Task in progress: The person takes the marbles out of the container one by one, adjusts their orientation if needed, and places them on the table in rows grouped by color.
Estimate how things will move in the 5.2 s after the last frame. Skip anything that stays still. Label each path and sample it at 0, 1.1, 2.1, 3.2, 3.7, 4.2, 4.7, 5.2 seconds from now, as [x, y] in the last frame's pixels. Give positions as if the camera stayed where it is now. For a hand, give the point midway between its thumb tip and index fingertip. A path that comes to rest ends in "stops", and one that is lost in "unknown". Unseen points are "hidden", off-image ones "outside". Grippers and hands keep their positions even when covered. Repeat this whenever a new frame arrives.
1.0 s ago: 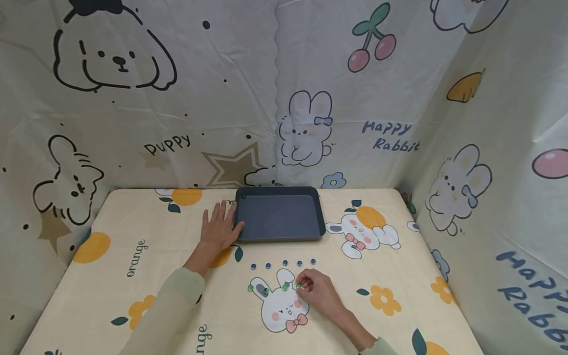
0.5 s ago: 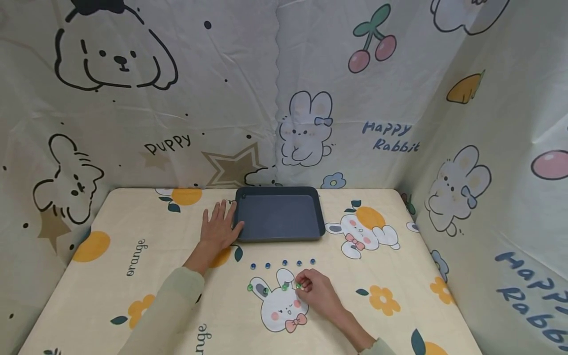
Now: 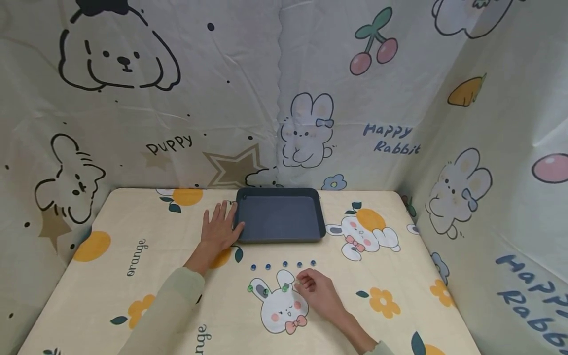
green glass marble: [244, 197] [244, 197] hidden [287, 216] [314, 243] [315, 271] [313, 282] [314, 284]
right hand: [295, 278] [250, 204] [247, 200] [287, 215] [312, 242] [313, 269] [312, 280] [310, 281]

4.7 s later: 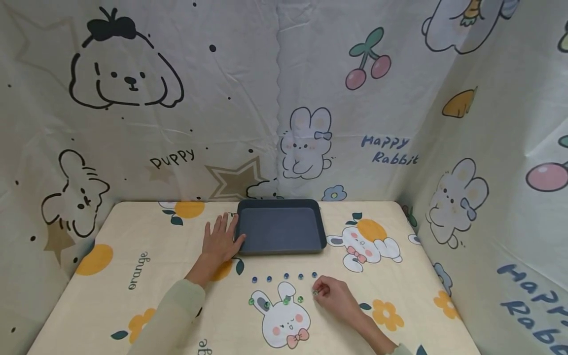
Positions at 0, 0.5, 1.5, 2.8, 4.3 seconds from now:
right hand: [313, 290] [312, 292] [311, 292] [316, 286] [327, 283]

